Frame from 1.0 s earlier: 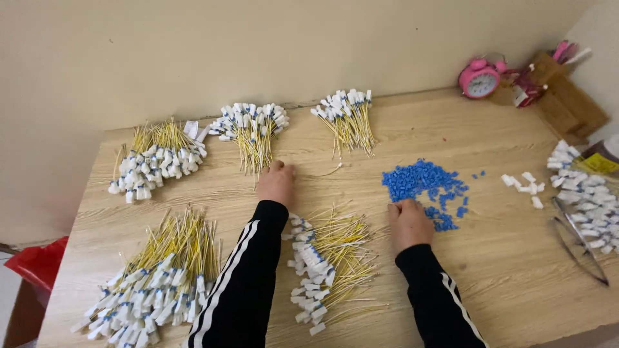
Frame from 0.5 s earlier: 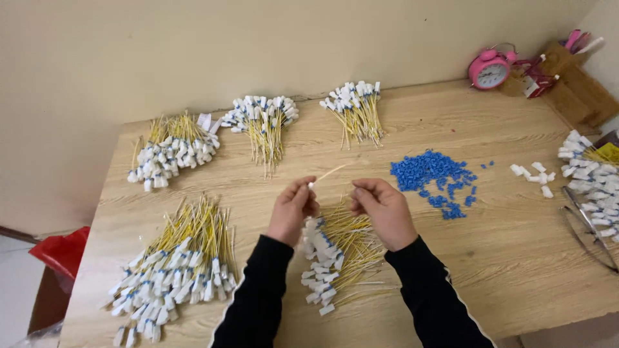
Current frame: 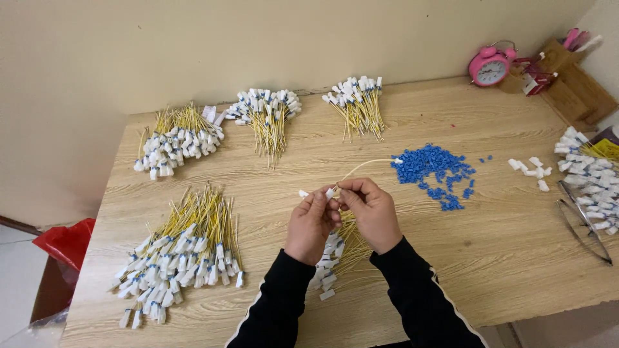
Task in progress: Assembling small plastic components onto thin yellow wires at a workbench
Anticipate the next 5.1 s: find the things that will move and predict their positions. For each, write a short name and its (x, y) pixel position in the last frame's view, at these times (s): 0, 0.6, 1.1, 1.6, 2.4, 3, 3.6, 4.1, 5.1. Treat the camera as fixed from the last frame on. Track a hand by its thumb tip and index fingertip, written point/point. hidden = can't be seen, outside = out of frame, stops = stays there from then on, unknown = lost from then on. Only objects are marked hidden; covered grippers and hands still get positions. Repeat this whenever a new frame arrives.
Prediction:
yellow wire with white connectors: (362, 165) (355, 171) (361, 168) (361, 174) (365, 181) (348, 206) (347, 207) (344, 204) (397, 125)
small blue plastic clip: hidden hidden hidden (338, 195) (338, 204) (319, 222) (315, 219) hidden hidden
left hand: (321, 193)/(334, 189) (325, 197)/(327, 184) (334, 202)/(329, 186) (333, 198)/(332, 188) (328, 209)/(329, 196) (307, 231)/(307, 217) (302, 227)/(304, 214) (304, 218)/(303, 205) (295, 201)/(286, 188)
right hand: (343, 191)/(340, 185) (349, 192)/(347, 186) (343, 191)/(341, 186) (342, 199)/(337, 186) (347, 194)/(341, 192) (377, 188)/(374, 188) (383, 192)/(383, 185) (385, 192)/(387, 186) (415, 133)/(417, 130)

